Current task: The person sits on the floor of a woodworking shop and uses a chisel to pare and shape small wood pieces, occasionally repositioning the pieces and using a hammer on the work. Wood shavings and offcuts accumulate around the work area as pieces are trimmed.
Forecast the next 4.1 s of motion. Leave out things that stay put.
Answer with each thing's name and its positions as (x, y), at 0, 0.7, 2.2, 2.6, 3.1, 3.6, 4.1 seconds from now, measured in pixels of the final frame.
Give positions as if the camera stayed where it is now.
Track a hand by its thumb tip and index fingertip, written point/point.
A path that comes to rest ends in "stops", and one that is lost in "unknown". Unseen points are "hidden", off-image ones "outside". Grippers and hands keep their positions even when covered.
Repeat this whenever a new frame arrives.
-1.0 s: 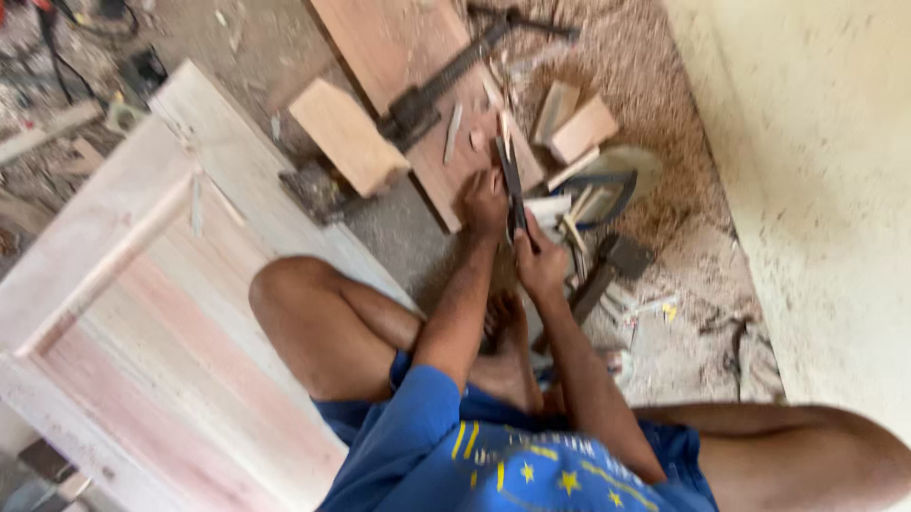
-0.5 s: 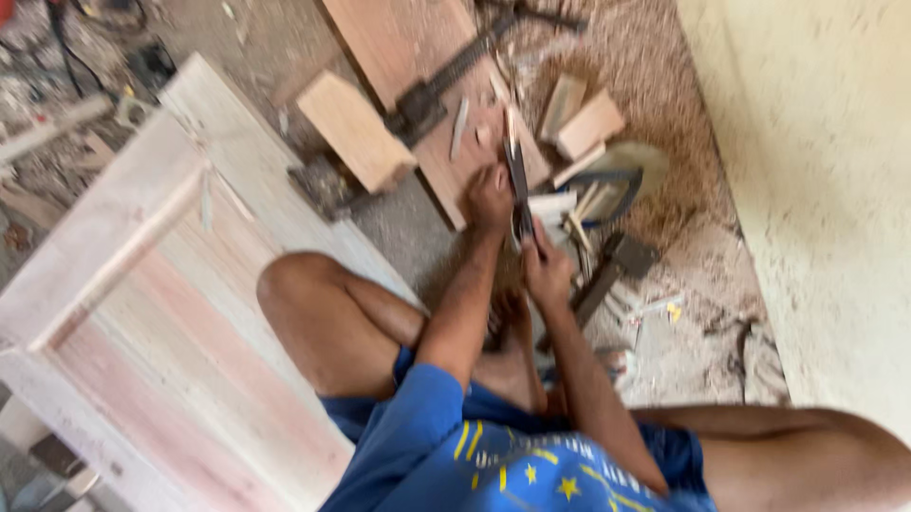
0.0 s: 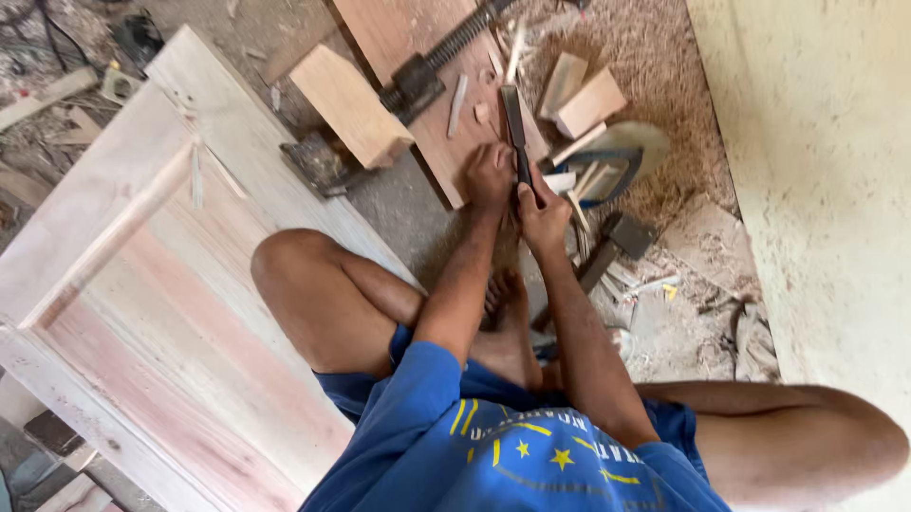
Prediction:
dark-handled chisel: (521, 154) (537, 157) (520, 171) (518, 157) (522, 173) (515, 153) (540, 157)
thin wooden peg: (503, 119) (505, 114) (506, 100) (500, 117) (502, 105) (497, 109) (498, 116)
right hand: (519, 185)/(528, 165) (537, 195)/(550, 169) (518, 201)/(531, 172) (524, 191)/(535, 165) (523, 195)/(535, 168) (515, 186)/(524, 163) (536, 188)/(549, 165)

